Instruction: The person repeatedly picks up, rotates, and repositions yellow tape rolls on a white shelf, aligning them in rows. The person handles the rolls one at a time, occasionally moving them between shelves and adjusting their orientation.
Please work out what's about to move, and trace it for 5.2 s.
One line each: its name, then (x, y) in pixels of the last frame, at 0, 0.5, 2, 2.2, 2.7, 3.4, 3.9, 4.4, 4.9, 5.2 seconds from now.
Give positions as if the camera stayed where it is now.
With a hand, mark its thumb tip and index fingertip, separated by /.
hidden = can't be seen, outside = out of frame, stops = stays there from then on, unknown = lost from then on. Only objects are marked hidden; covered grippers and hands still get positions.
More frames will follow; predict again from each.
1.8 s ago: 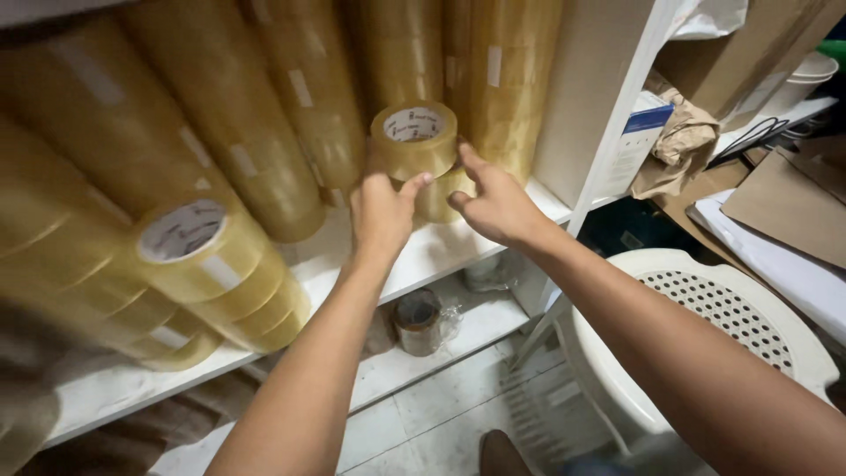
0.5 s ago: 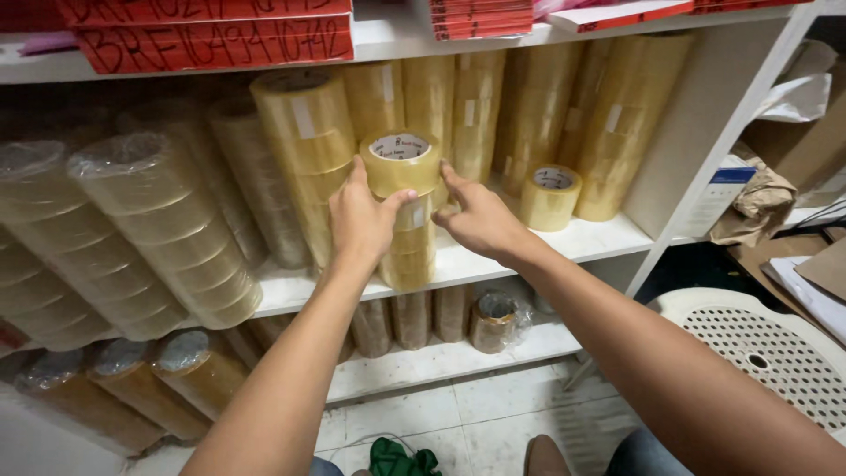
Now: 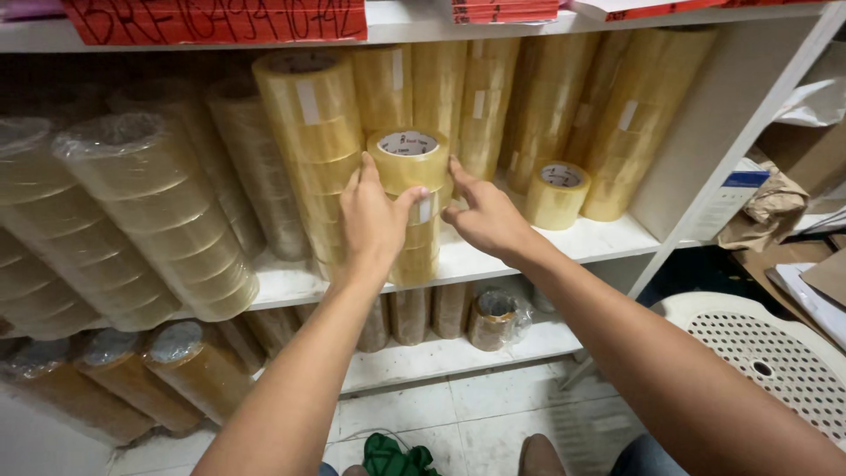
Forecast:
yellow tape roll: (407, 159) (406, 159) (422, 170) stops
yellow tape roll: (560, 185) (560, 185) (560, 185) (569, 181) (567, 181) (558, 183) (544, 150) (487, 121) (416, 130) (408, 129)
left hand: (424, 190)/(365, 153) (425, 194)/(364, 160) (560, 188)/(540, 182) (574, 196)/(537, 171) (575, 205)/(534, 181) (567, 205)/(530, 179) (546, 182)/(498, 140) (499, 154)/(434, 104) (430, 167)/(362, 120) (423, 160)/(362, 122)
right hand: (442, 212)/(446, 162) (438, 215)/(445, 159) (591, 212)/(598, 186) (589, 216)/(600, 193) (581, 210)/(584, 188) (573, 221)/(582, 196) (568, 198)/(574, 155) (522, 179)/(530, 118) (454, 190)/(460, 129) (445, 185)/(451, 128)

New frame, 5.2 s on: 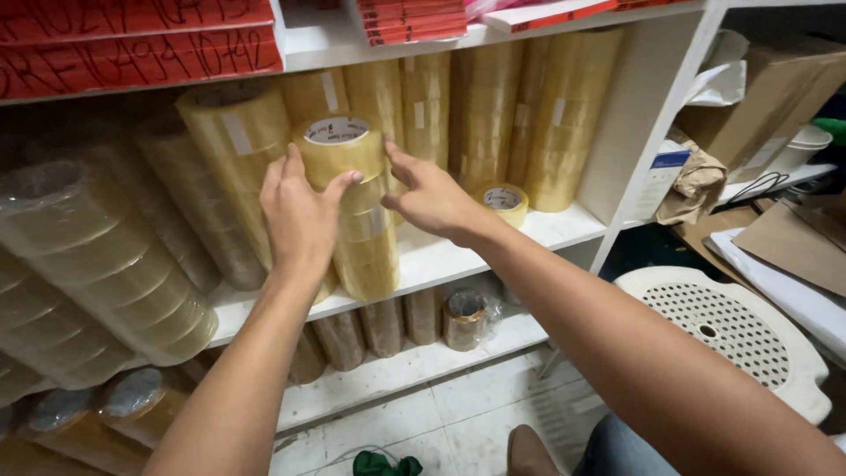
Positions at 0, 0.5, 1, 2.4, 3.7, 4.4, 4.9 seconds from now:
yellow tape roll: (340, 148) (343, 145) (354, 160) stops
yellow tape roll: (502, 205) (502, 205) (502, 205) (523, 195) (368, 116) (336, 112) (332, 112)
left hand: (360, 176)/(293, 145) (365, 177)/(296, 147) (454, 224)/(434, 212) (512, 220)/(487, 215) (370, 145)/(313, 107) (344, 136)/(285, 113) (345, 135)/(281, 110)
right hand: (383, 199)/(384, 142) (392, 206)/(386, 141) (440, 224)/(445, 178) (517, 224)/(532, 205) (391, 166)/(412, 108) (375, 155)/(382, 97) (378, 189)/(383, 120)

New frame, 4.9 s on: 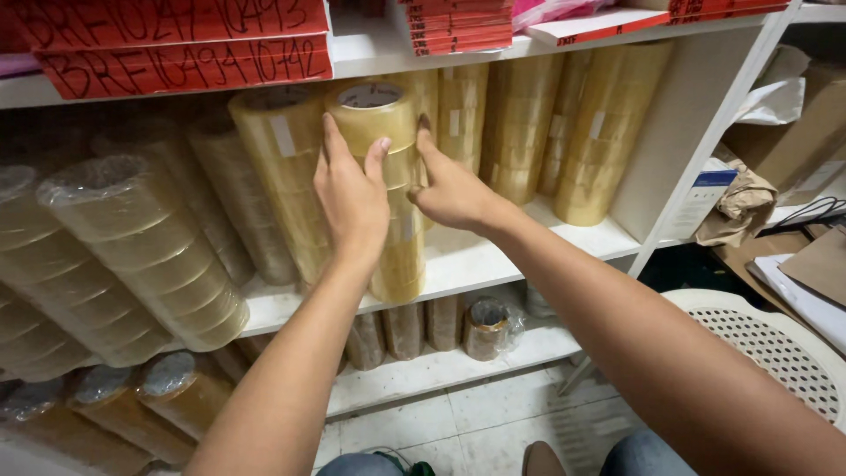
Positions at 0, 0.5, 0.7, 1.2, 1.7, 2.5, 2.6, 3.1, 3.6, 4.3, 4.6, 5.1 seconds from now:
yellow tape roll: (399, 198) (399, 198) (399, 198) (387, 206) (394, 207) (441, 184) (444, 180) (450, 172) (456, 164) stops
yellow tape roll: (395, 165) (395, 165) (395, 165) (382, 172) (390, 173) (441, 153) (444, 149) (451, 143) (458, 134) stops
yellow tape roll: (371, 116) (369, 119) (369, 119) (372, 120) (382, 120) (439, 108) (442, 104) (452, 101) (461, 95) (467, 91) stops
stack of yellow tape rolls: (400, 258) (400, 258) (400, 258) (395, 257) (402, 257) (441, 233) (444, 231) (449, 221) (455, 215) (460, 207) stops
left hand: (384, 139)/(325, 114) (393, 268)/(365, 245) (391, 281)/(363, 267) (403, 299)/(370, 287) (409, 299)/(383, 292) (444, 272)/(414, 256) (448, 269)/(418, 254) (452, 258)/(423, 245) (456, 249)/(435, 245) (462, 235)/(434, 220) (457, 238)/(433, 218) (461, 252)/(438, 230)
right hand: (413, 193)/(421, 126) (461, 277)/(468, 237) (445, 284)/(454, 249) (407, 291)/(428, 248) (413, 284)/(433, 250) (454, 261)/(471, 235) (456, 262)/(474, 234) (457, 266)/(473, 232) (456, 267)/(472, 231) (461, 269)/(472, 235) (462, 271)/(470, 238) (463, 276)/(474, 237)

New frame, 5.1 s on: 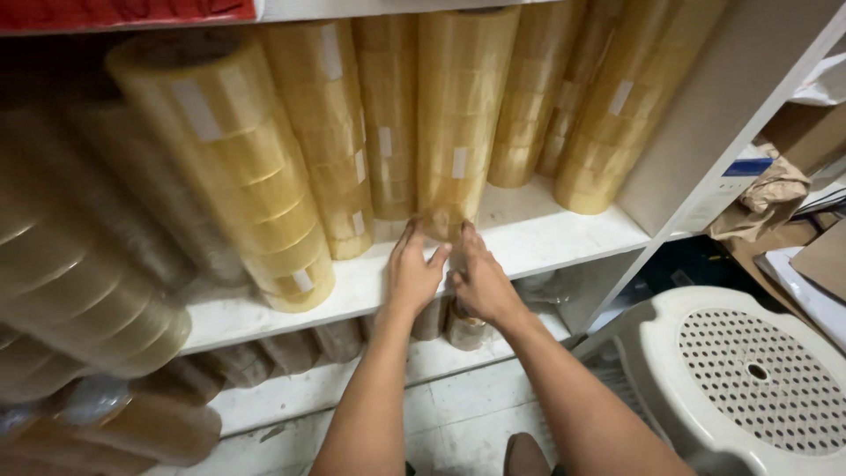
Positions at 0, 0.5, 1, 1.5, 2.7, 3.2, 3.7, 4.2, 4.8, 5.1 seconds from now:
left hand: (450, 245)/(422, 216) (428, 297)/(411, 263) (381, 370)/(370, 337) (376, 460)/(368, 424) (362, 415)/(351, 381) (358, 417)/(347, 386) (356, 452)/(346, 419) (399, 424)/(391, 396) (475, 383)/(472, 360) (503, 321)/(504, 309)
right hand: (452, 273)/(465, 226) (439, 297)/(450, 238) (419, 347)/(424, 284) (424, 407)/(429, 338) (452, 434)/(450, 356) (504, 469)/(506, 379) (520, 454)/(521, 374) (494, 467)/(489, 386) (557, 386)/(560, 327) (608, 303)/(609, 264)

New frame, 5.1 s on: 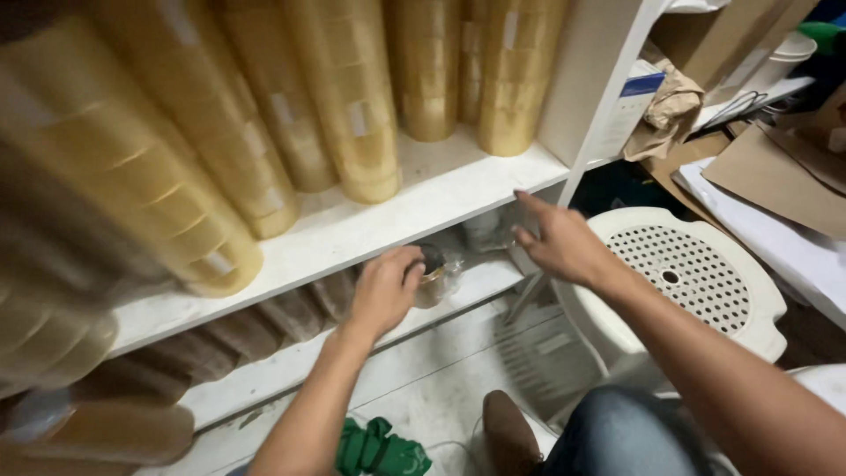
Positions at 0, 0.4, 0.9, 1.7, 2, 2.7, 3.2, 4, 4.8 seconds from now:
stack of yellow tape rolls: (520, 73) (520, 73) (516, 86) (514, 84) (511, 101) (503, 123) stops
yellow tape roll: hidden hidden hidden hidden outside outside outside (435, 68) (326, 205)
yellow tape roll: hidden hidden hidden (524, 14) (522, 26) (517, 31) stops
left hand: (422, 266)/(424, 255) (469, 188)/(466, 173) (505, 149)/(483, 143) (490, 176)/(471, 153) (483, 197)/(464, 171) (500, 67)/(454, 67) outside (436, 123)/(364, 59) (331, 239)/(277, 200)
right hand: (516, 233)/(517, 196) (530, 154)/(549, 129) (502, 148)/(530, 127) (495, 172)/(524, 147) (491, 187)/(521, 166) (536, 80)/(576, 33) outside (437, 131)/(470, 67) (355, 245)/(368, 201)

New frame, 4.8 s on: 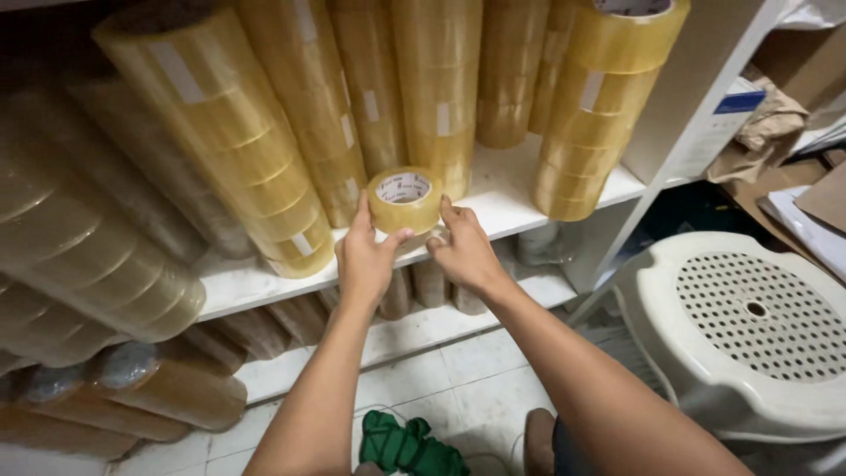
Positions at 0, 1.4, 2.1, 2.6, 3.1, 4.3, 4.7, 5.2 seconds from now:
yellow tape roll: (625, 32) (625, 32) (625, 32) (625, 32) (625, 32) (596, 17) (475, 107) (414, 161)
left hand: (410, 233)/(361, 191) (404, 238)/(363, 214) (405, 239)/(360, 211) (460, 211)/(424, 184) (603, 75)/(573, 39) (598, 67)/(550, 44) (480, 152)/(423, 108) (422, 200)/(369, 167)
right hand: (430, 241)/(444, 199) (418, 244)/(431, 205) (422, 242)/(437, 199) (509, 180)/(534, 135) (657, 65)/(722, 19) (630, 88)/(664, 7) (505, 169)/(519, 105) (444, 213)/(455, 156)

